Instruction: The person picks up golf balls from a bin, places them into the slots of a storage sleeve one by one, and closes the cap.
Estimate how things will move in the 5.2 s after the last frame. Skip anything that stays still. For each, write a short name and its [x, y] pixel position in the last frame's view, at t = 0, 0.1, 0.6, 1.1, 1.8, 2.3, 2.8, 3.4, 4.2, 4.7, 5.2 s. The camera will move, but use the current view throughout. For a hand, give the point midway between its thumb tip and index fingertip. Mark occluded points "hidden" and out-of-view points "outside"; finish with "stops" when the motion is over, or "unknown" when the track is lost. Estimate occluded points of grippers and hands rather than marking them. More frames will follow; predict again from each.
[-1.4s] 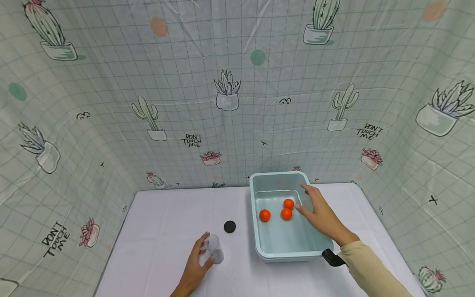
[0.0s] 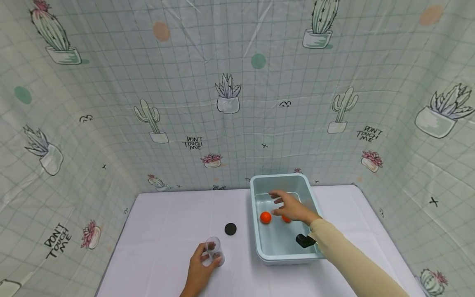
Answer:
orange golf ball: [266, 218] [266, 218] [266, 218] [266, 218] [264, 218] [264, 218] [266, 208] [270, 205] [264, 210] [250, 217] [237, 226]
right hand: [271, 201] [270, 202] [267, 208] [268, 215] [265, 218] [265, 218] [267, 209] [271, 205] [265, 210] [251, 217] [237, 226]

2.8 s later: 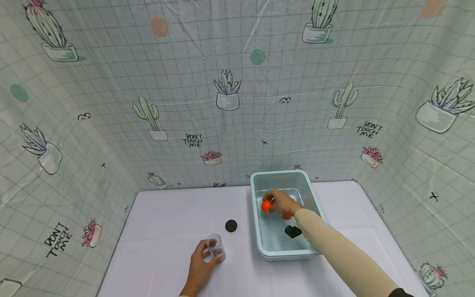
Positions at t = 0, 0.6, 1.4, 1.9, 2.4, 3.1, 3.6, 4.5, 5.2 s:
orange golf ball: [266, 205] [271, 202] [264, 207] [251, 215] [237, 223] [225, 232] [222, 234] [223, 247] [223, 247]
right hand: [268, 206] [271, 202] [265, 207] [251, 214] [238, 223] [226, 232] [223, 233] [226, 227] [257, 199]

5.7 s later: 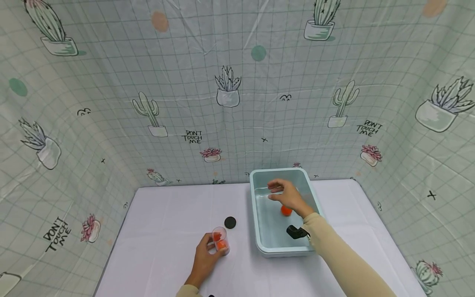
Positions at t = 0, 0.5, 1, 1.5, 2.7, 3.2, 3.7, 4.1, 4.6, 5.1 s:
orange golf ball: [286, 211] [286, 211] [286, 211] [285, 209] [278, 212] [273, 203] [271, 198] [263, 199] [250, 207] [233, 219]
right hand: [269, 190] [277, 195] [284, 202] [285, 205] [278, 212] [274, 203] [270, 197] [264, 198] [252, 206] [235, 218]

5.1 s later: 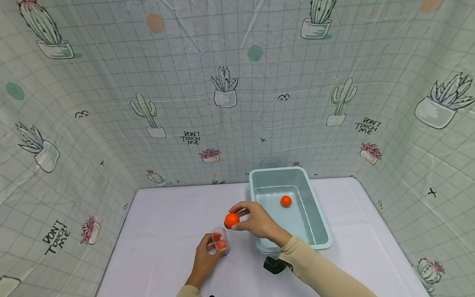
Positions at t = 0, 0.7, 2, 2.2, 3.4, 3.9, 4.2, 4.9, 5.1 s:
orange golf ball: [232, 220] [221, 232] [220, 241] stops
right hand: [233, 219] [223, 230] [226, 224] [233, 213] [278, 184] [280, 188] [282, 192] [286, 200] [284, 203]

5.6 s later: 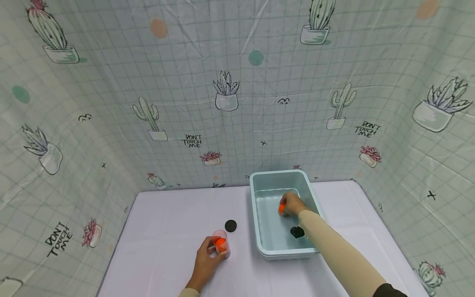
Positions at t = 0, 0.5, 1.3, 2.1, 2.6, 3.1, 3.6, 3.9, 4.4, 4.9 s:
orange golf ball: [283, 209] [276, 201] [263, 206] [230, 225] [226, 230] [221, 236] [220, 236] [219, 239] stops
right hand: [283, 209] [276, 200] [263, 205] [231, 224] [227, 229] [222, 233] [221, 233] [224, 227] [229, 224] [232, 225]

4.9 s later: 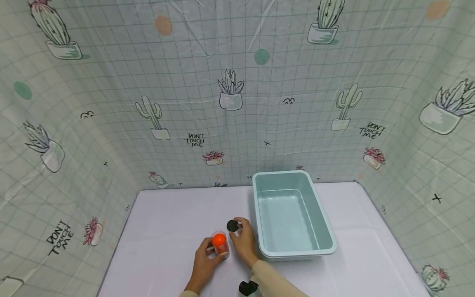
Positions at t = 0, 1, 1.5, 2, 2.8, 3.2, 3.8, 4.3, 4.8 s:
round black cap: [232, 225] [232, 226] [228, 220] [224, 227] [221, 236] stops
right hand: [235, 225] [233, 222] [229, 217] [225, 224] [222, 234] [222, 234] [218, 234] stops

